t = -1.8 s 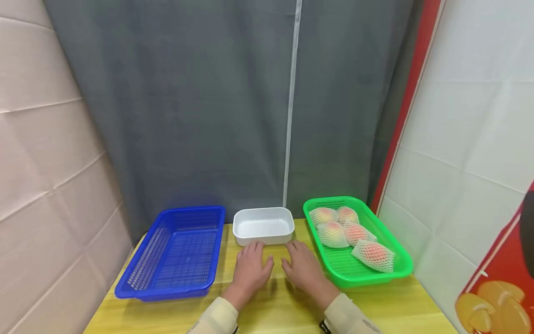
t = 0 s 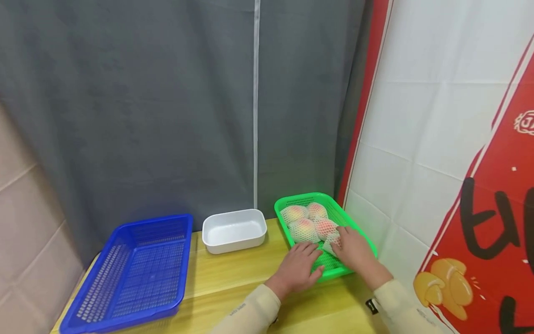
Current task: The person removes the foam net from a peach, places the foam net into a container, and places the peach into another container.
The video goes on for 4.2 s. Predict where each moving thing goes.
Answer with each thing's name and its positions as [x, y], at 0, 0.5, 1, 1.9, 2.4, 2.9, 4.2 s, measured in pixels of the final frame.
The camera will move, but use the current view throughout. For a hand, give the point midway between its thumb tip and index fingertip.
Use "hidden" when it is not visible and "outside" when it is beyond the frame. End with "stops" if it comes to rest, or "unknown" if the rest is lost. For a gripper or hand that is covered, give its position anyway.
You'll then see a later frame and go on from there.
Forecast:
left hand: [324, 261] [325, 263] [325, 263] [325, 264] [324, 265] [325, 265] [310, 260]
right hand: [336, 238] [339, 240] [336, 248] [334, 253] [335, 254] [333, 251] [326, 244]

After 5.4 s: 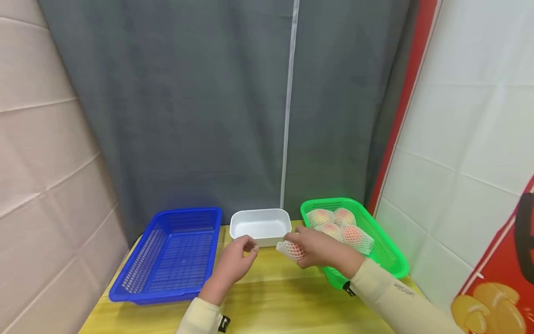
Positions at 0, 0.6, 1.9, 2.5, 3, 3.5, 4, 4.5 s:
pink-orange peach: [296, 250] [279, 255] [266, 275] [266, 273] [270, 270] stops
white foam net: [292, 250] [276, 255] [263, 276] [264, 273] [269, 271] stops
left hand: [257, 250] [250, 247] [251, 253] [250, 253] [249, 253] [248, 257] stops
right hand: [295, 255] [276, 261] [264, 280] [258, 277] [271, 262] [276, 260] [270, 266] [268, 270]

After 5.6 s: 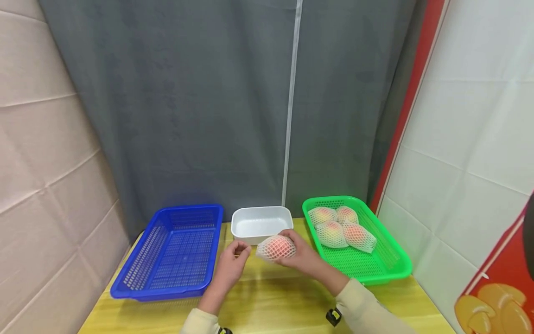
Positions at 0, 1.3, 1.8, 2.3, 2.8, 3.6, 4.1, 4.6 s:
pink-orange peach: [279, 248] [279, 251] [277, 252] [274, 255] [270, 255] [264, 256] stops
white foam net: [276, 248] [277, 252] [277, 253] [274, 255] [273, 255] [274, 254] [280, 257] [281, 258]
left hand: [249, 251] [263, 255] [266, 256] [268, 259] [270, 261] [264, 260] stops
right hand: [276, 251] [274, 254] [273, 255] [270, 256] [269, 257] [276, 258] [280, 263] [284, 266]

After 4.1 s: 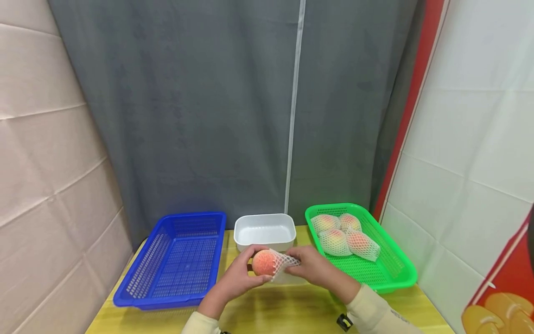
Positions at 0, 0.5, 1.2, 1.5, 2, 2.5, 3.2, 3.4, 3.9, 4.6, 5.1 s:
white foam net: [283, 264] [284, 266] [283, 251] [282, 238] [275, 224] [274, 218] [273, 216] [272, 218] [272, 226] [270, 231] [270, 232]
right hand: [283, 270] [286, 273] [293, 253] [293, 239] [283, 227] [281, 222] [279, 219] [278, 220] [278, 227] [277, 234] [274, 236]

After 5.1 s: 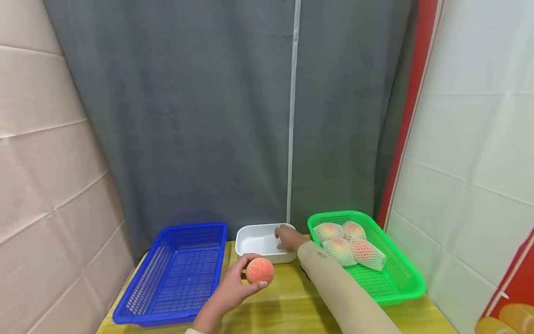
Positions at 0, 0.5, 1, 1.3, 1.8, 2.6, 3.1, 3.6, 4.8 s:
pink-orange peach: [259, 272] [259, 272] [257, 271] [256, 272] [258, 271] [261, 272] [260, 272] [251, 271] [207, 251]
left hand: [264, 274] [263, 273] [262, 273] [261, 273] [262, 273] [265, 275] [263, 275] [254, 274] [208, 254]
right hand: [276, 245] [276, 248] [274, 250] [277, 246] [278, 245] [282, 280] [284, 294] [283, 303] [284, 313]

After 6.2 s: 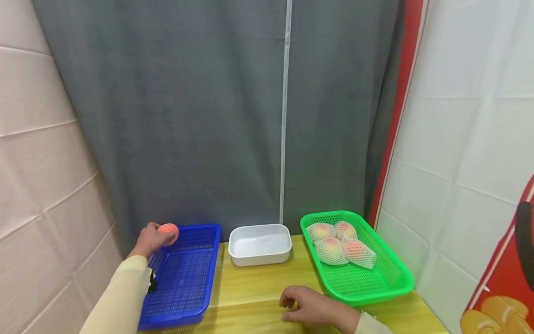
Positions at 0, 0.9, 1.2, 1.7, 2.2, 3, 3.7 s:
pink-orange peach: [168, 234] [171, 247] [173, 250] stops
left hand: [163, 233] [169, 251] [169, 252] [168, 253] [168, 247] [217, 246] [262, 287]
right hand: [283, 317] [285, 321] [285, 322] [285, 326] [286, 327] [284, 318] [283, 312]

